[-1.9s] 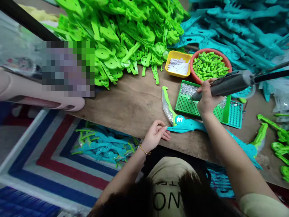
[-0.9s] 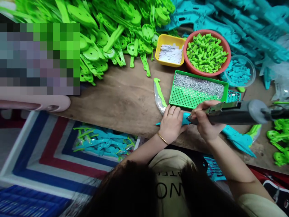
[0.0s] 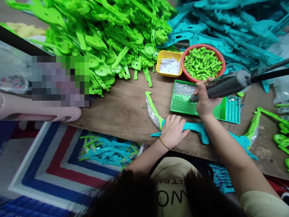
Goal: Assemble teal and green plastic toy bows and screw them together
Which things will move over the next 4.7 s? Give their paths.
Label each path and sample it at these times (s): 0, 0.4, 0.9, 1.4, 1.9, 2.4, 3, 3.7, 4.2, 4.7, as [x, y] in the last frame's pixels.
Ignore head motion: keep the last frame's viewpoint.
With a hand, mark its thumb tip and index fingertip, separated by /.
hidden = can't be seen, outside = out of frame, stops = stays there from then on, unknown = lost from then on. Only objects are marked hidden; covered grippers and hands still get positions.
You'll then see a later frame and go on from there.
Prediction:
teal and green toy bow: [203, 131] [204, 131] [201, 131] [199, 127] [199, 127] [199, 127] [200, 127] [201, 127] [201, 128] [198, 129]
gray electric screwdriver: [224, 87] [240, 119] [235, 122] [232, 90] [254, 98] [244, 119] [237, 90] [260, 137] [259, 144] [267, 136]
left hand: [189, 130]/[184, 122] [191, 130]/[185, 123] [189, 130]/[182, 124] [189, 129]/[186, 122] [198, 138]/[192, 121] [203, 143]/[194, 119] [205, 143]/[194, 119] [202, 142]/[196, 119] [202, 143]/[196, 120] [199, 144]/[193, 121]
right hand: [200, 83]/[207, 78] [215, 116]/[226, 105] [201, 119]/[208, 111] [210, 87]/[215, 82] [230, 94]/[238, 88] [209, 119]/[220, 111] [212, 88]/[220, 81] [248, 132]/[260, 121] [228, 140]/[241, 129] [248, 124]/[257, 114]

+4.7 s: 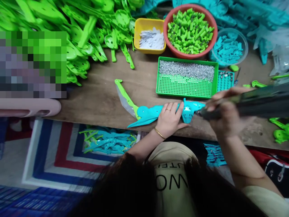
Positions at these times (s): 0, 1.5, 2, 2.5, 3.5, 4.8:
teal and green toy bow: [187, 110] [177, 109] stops
gray electric screwdriver: [251, 102] [244, 105] [244, 100] [239, 101] [257, 52] [247, 102]
left hand: [188, 125]/[181, 103] [189, 113]/[184, 104] stops
right hand: [231, 92]/[242, 79] [205, 101]/[211, 93] [208, 101]/[220, 91] [199, 102]/[207, 92] [231, 46]/[239, 42] [210, 100]/[221, 89]

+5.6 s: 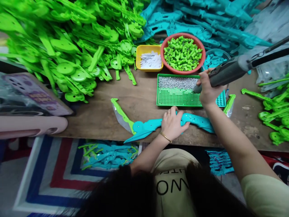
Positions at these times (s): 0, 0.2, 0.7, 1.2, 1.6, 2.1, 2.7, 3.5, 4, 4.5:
teal and green toy bow: [177, 119] [177, 120] [176, 119] [172, 120] [170, 118] [169, 119] [169, 119] [168, 119] [164, 122] [162, 115]
gray electric screwdriver: [224, 74] [251, 75] [257, 118] [268, 105] [231, 76] [226, 78] [278, 80] [264, 125] [271, 87] [231, 74]
left hand: [188, 122]/[183, 113] [188, 122]/[181, 113] [187, 122]/[181, 113] [184, 122]/[179, 112] [188, 123]/[186, 121] [185, 107]/[184, 108] [189, 107]/[187, 107] [207, 135]/[204, 120] [205, 148]/[202, 126] [205, 146]/[201, 135]
right hand: [203, 72]/[207, 71] [224, 72]/[226, 71] [222, 114]/[231, 109] [232, 100]/[241, 91] [208, 74]/[209, 74] [204, 77]/[204, 76] [245, 81]/[249, 71] [225, 122]/[229, 114] [244, 89]/[250, 80] [208, 74]/[211, 72]

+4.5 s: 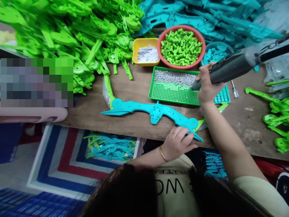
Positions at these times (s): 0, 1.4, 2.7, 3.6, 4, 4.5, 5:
gray electric screwdriver: [228, 69] [260, 87] [248, 125] [223, 66] [256, 99] [264, 158] [244, 118]
left hand: [197, 147]/[194, 135] [186, 95]/[185, 90] [198, 130]/[196, 138] [192, 129]/[191, 136] stops
right hand: [202, 69]/[207, 66] [235, 82]/[246, 74] [225, 120]/[234, 110] [196, 67]/[196, 62] [246, 91]/[249, 77] [224, 152]/[241, 139] unknown

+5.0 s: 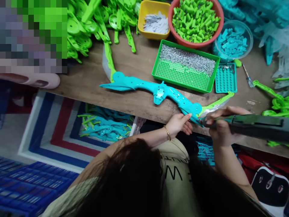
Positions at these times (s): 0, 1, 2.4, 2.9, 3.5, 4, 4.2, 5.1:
teal and green toy bow: [160, 92] [155, 93] stops
gray electric screwdriver: [258, 91] [234, 28] [279, 88] [270, 2] [245, 18] [248, 33] [259, 26] outside
left hand: [192, 113]/[190, 120] [206, 128]/[199, 135] [199, 128]/[204, 107] [198, 127]/[204, 107] [197, 128]/[203, 107] stops

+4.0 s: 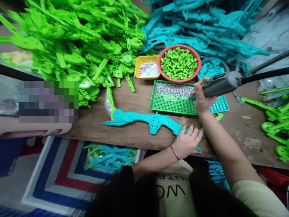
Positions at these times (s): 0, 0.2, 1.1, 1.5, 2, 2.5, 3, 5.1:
teal and green toy bow: [155, 122] [155, 122] [155, 121] [156, 122] [150, 128] [153, 126] [153, 122] [201, 144]
gray electric screwdriver: [218, 86] [222, 87] [285, 103] outside outside stops
left hand: [202, 152]/[202, 130] [202, 153]/[202, 130] [200, 152]/[202, 130] [201, 154]/[203, 132] [199, 167]/[199, 143] [220, 159]/[219, 140] [217, 152]/[216, 132] [135, 150]/[141, 139]
right hand: [196, 84]/[198, 78] [197, 85]/[202, 78] [248, 98]/[255, 97] [251, 98]/[259, 95] [235, 147]/[237, 123] [229, 152]/[224, 142] [224, 146]/[224, 145] [205, 147]/[203, 142]

